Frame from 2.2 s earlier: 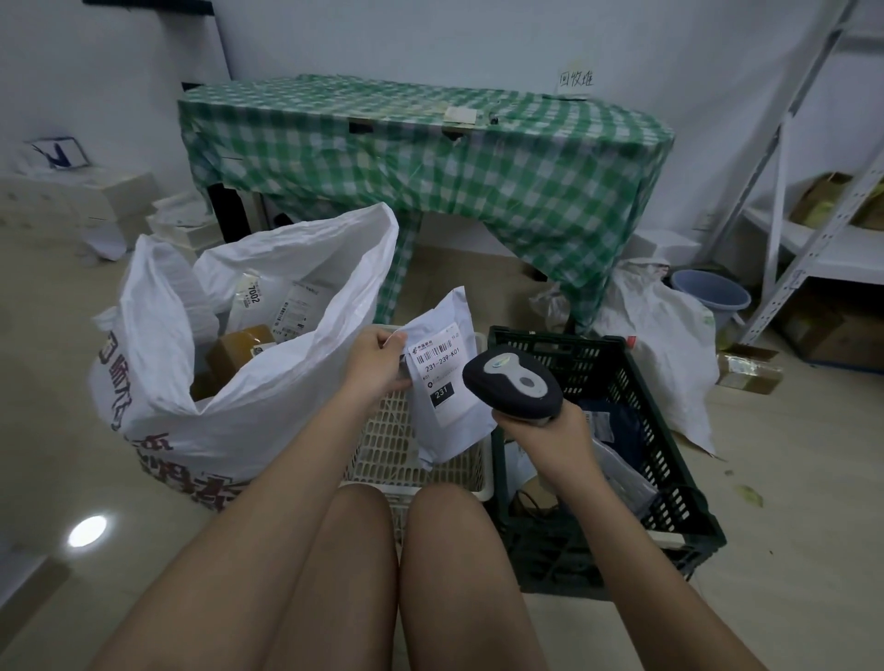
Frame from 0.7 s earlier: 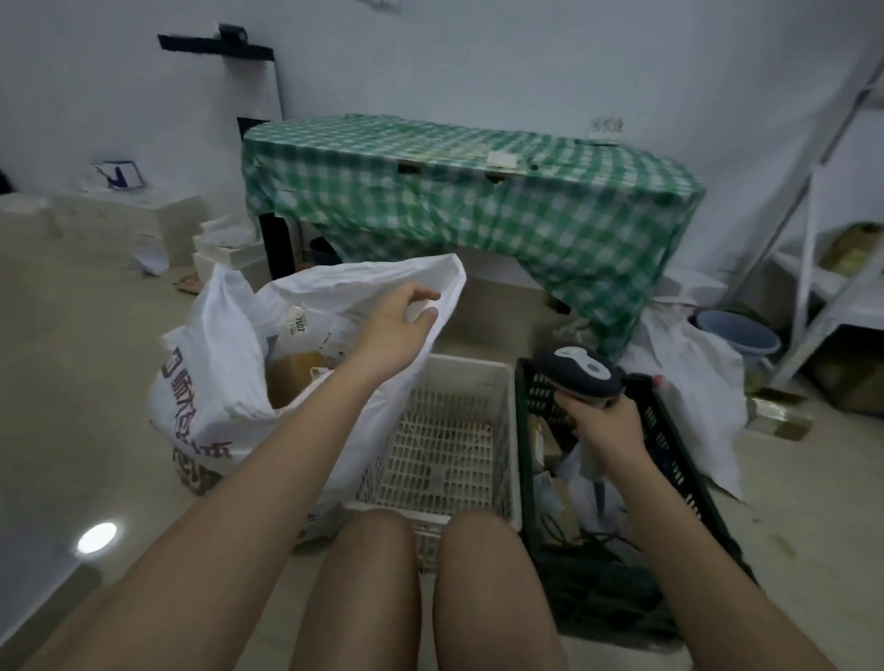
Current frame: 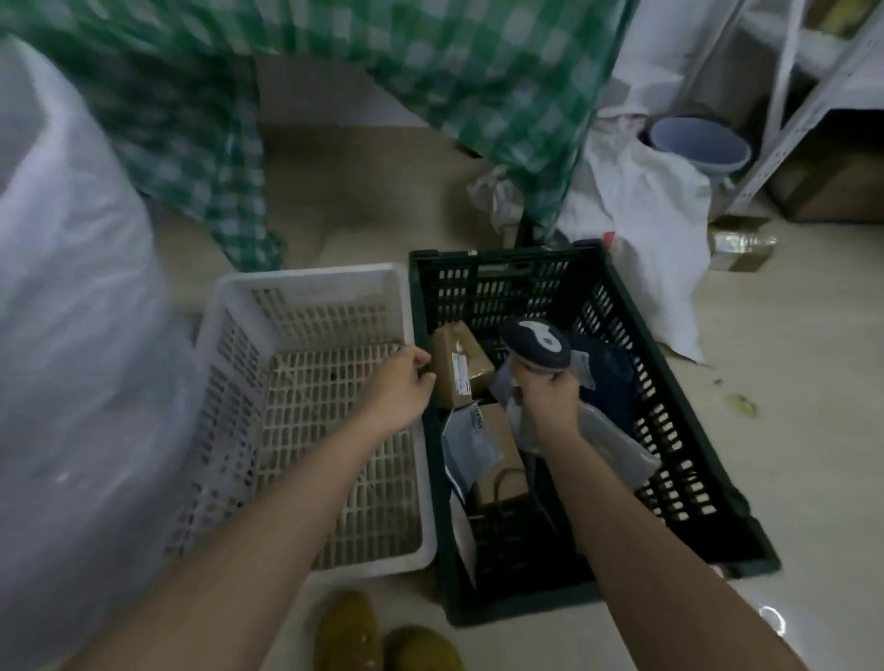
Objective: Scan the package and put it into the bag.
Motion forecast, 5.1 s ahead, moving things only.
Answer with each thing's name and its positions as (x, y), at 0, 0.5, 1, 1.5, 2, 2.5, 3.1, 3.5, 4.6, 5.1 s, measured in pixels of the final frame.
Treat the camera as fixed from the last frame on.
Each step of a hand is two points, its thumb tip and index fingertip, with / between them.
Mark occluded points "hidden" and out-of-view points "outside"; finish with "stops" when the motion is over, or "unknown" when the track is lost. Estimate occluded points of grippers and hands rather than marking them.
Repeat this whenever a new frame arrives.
handheld barcode scanner: (536, 346) (512, 342) (548, 350) (572, 328) (567, 384) (503, 444) (457, 505) (460, 616) (504, 607) hidden
small flat cardboard box marked 1-3: (452, 367) (456, 381) (477, 392) (478, 335) (381, 472) (262, 576) (303, 508) (323, 477) (199, 535) hidden
left hand: (431, 369)/(429, 355) (474, 350)/(472, 323) (497, 376)/(500, 364) (458, 326)/(444, 316) (339, 551)/(293, 408) outside/(136, 467) (250, 526)/(238, 483) (270, 501)/(256, 467) (110, 580)/(105, 497) unknown
right hand: (515, 364)/(525, 360) (493, 356)/(497, 356) (526, 356)/(537, 359) (534, 333)/(548, 331) (485, 411)/(509, 386) (399, 504)/(443, 440) (425, 570)/(445, 509) outside/(452, 618) outside/(473, 582) unknown

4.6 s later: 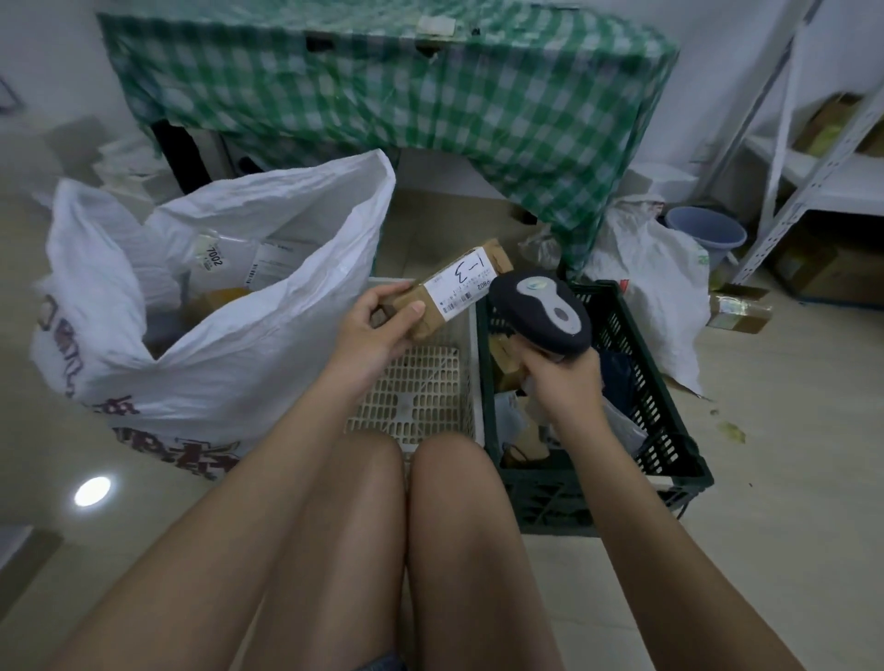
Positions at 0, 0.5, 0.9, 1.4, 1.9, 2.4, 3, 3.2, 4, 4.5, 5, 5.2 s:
handheld barcode scanner: (540, 314) (424, 192) (410, 221) (580, 306) (606, 340) (571, 381) (574, 373) (584, 347) (567, 303) (554, 383) (501, 409) (490, 410)
small flat cardboard box marked 1-3: (453, 288) (229, 154) (206, 310) hidden hidden hidden hidden hidden hidden hidden hidden hidden
thin white plastic mailer: (507, 416) (507, 416) (507, 416) (507, 416) (507, 416) (505, 394) (529, 396) (541, 335) (463, 330) (448, 427) (424, 490) (419, 486)
left hand: (418, 305)/(414, 285) (206, 170)/(180, 145) (241, 217)/(228, 193) (431, 301)/(441, 287) (510, 343)/(513, 342) (526, 406)/(527, 398) (539, 360)/(538, 364) (541, 319)/(537, 322) (458, 343)/(413, 294) (380, 457)/(376, 420) (375, 519)/(374, 490) (357, 469)/(340, 446)
right hand: (513, 336)/(531, 310) (394, 225)/(414, 207) (395, 256)/(403, 248) (551, 328)/(573, 311) (586, 349)/(593, 355) (559, 389)/(564, 388) (558, 379)/(565, 379) (556, 354)/(567, 348) (517, 334)/(538, 305) (512, 407)/(535, 382) (475, 439)/(494, 413) (472, 446)/(485, 434)

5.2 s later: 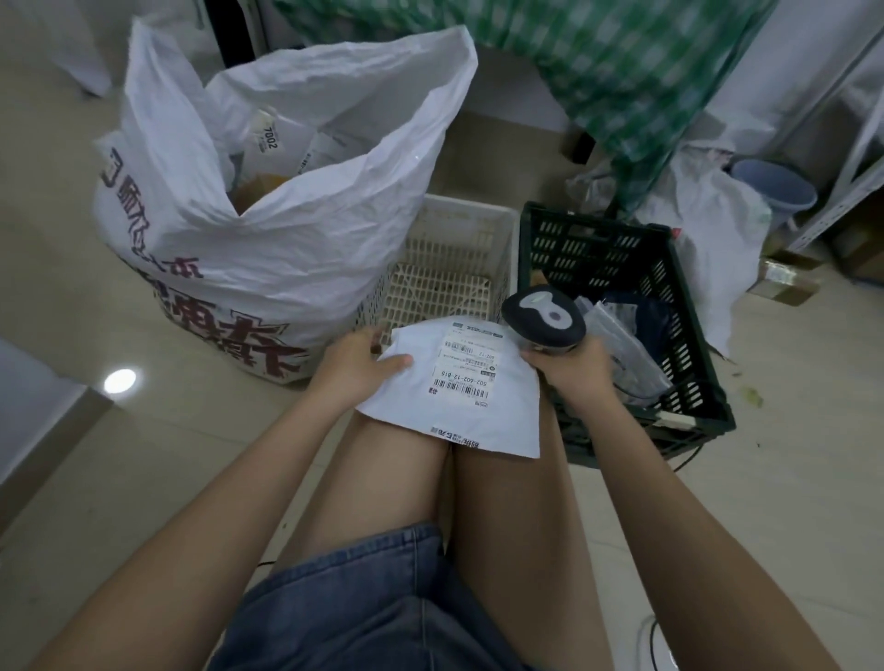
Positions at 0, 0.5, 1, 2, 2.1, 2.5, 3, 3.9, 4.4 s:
handheld barcode scanner: (543, 320) (583, 211) (657, 186) (644, 218) (635, 210) (619, 199) (618, 196) (597, 45) (657, 171)
thin white plastic mailer: (461, 383) (499, 336) (529, 228) (512, 177) (512, 184) (530, 176) (523, 176) outside hidden
left hand: (407, 357)/(390, 337) (518, 248)/(518, 228) (491, 222)/(427, 180) (478, 132)/(480, 125) (480, 132)/(481, 121) (482, 144)/(484, 129) (475, 149)/(477, 136) outside (418, 110)/(429, 80)
right hand: (520, 351)/(533, 343) (540, 255)/(551, 231) (598, 206)/(620, 200) (609, 226)/(621, 227) (601, 227)/(609, 224) (577, 219)/(588, 244) (580, 220)/(589, 234) (550, 78)/(562, 82) (618, 183)/(630, 180)

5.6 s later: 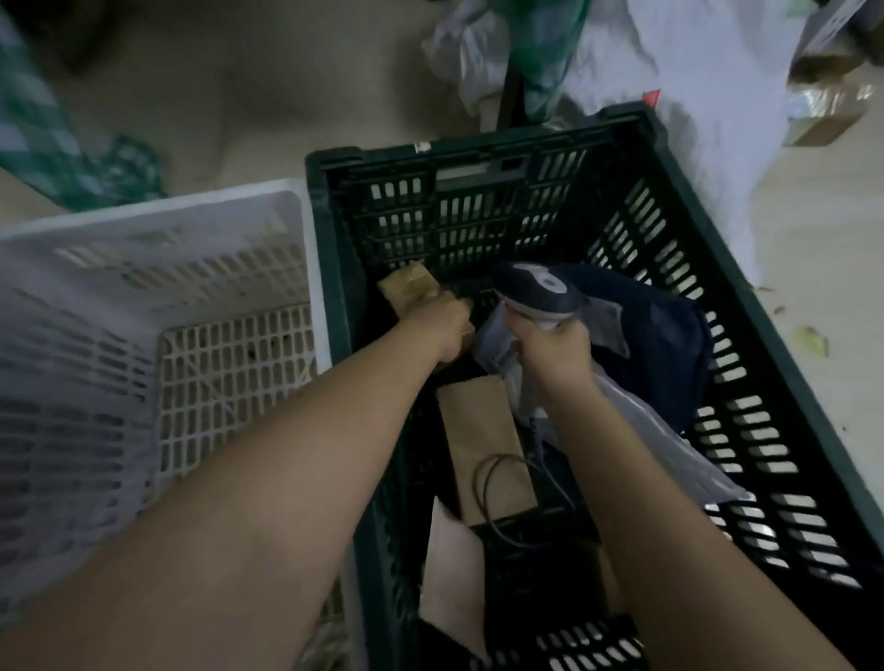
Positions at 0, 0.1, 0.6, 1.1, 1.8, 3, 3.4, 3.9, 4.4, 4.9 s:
handheld barcode scanner: (536, 292) (533, 293) (556, 294) (712, 252) hidden hidden hidden hidden hidden hidden
taped cardboard box with yellow-cornered label: (421, 300) (419, 298) (443, 310) (488, 316) hidden hidden hidden hidden hidden hidden
left hand: (450, 338)/(466, 304) (450, 345)/(473, 306) (460, 355)/(473, 284) (478, 285)/(404, 211) unknown
right hand: (508, 308)/(522, 308) (509, 309)/(521, 308) (529, 306)/(540, 303) (621, 258)/(638, 253) unknown

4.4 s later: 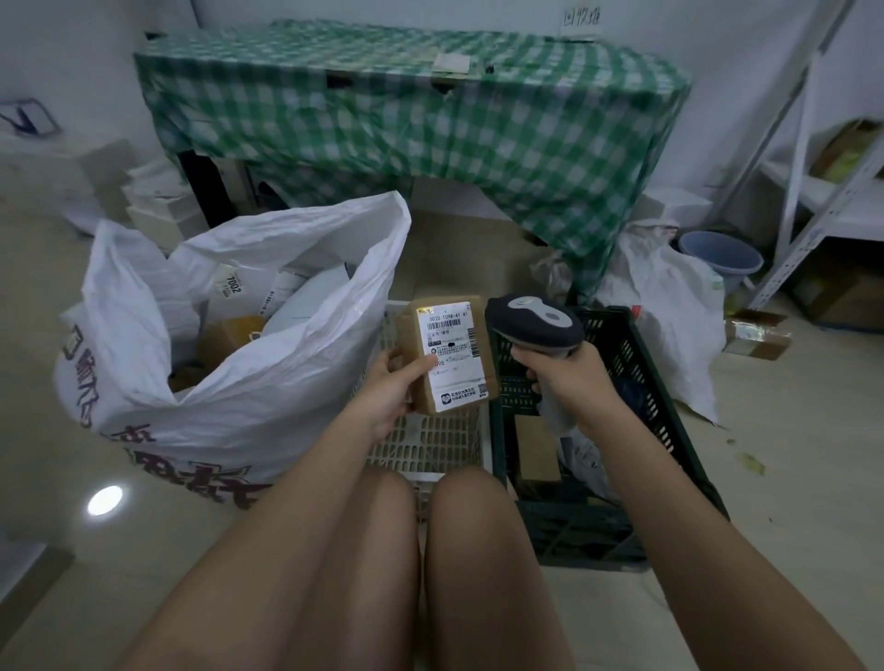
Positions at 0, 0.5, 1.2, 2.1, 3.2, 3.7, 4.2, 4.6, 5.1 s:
handheld barcode scanner: (535, 325) (525, 343) (533, 334) (477, 264) (650, 358) (611, 388) (601, 395) (604, 400) (608, 368)
taped cardboard box with yellow-cornered label: (450, 354) (449, 343) (448, 338) (269, 309) hidden hidden hidden hidden hidden
long cardboard box with red-marked label: (537, 450) (537, 450) (537, 450) (537, 450) (537, 450) (536, 444) (533, 449) (533, 449) (543, 400)
left hand: (437, 359)/(412, 350) (440, 353)/(416, 340) (438, 351)/(411, 336) (296, 273)/(264, 239) (563, 384)/(548, 374) (561, 440)/(524, 421) (557, 460)/(512, 431) (563, 458)/(531, 428) (571, 415)/(531, 373)
right hand: (515, 349)/(523, 339) (504, 371)/(510, 364) (508, 362)/(520, 350) (457, 292)/(472, 275) (628, 368)/(643, 360) (599, 399)/(606, 397) (590, 406)/(595, 406) (593, 411)/(599, 410) (595, 377)/(603, 377)

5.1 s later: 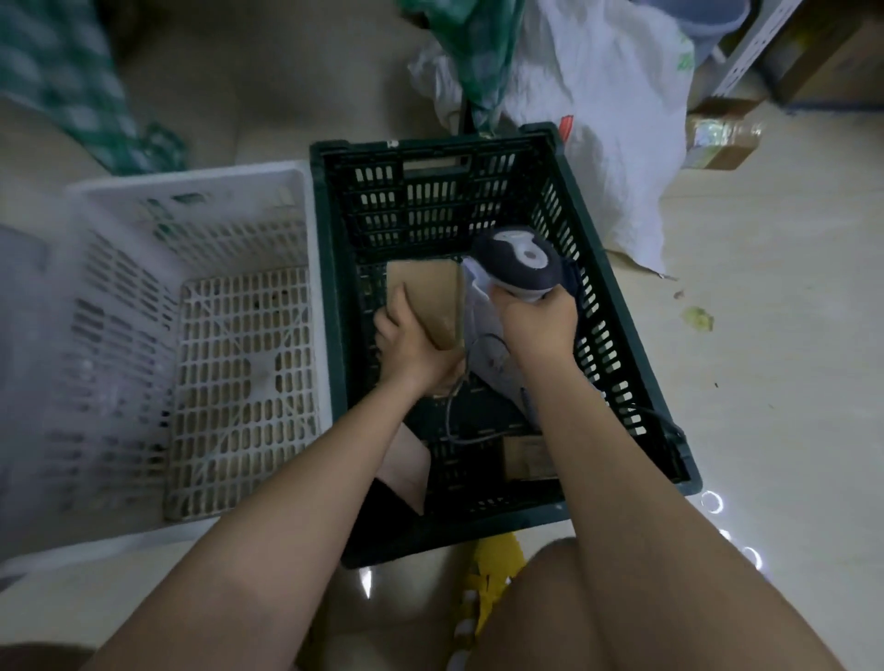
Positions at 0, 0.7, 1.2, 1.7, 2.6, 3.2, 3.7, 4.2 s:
handheld barcode scanner: (517, 263) (399, 285) (420, 255) (429, 381) (421, 427) (433, 437) (414, 439) (288, 471)
long cardboard box with red-marked label: (425, 318) hidden hidden (181, 546) (257, 516) (287, 523) (284, 508) (171, 480)
right hand: (496, 285)/(508, 281) (249, 368)/(378, 277) (208, 375)/(365, 250) (322, 431)/(432, 355) (357, 469)/(411, 423) (381, 491)/(422, 449) (372, 477)/(405, 448) (297, 551)/(287, 434)

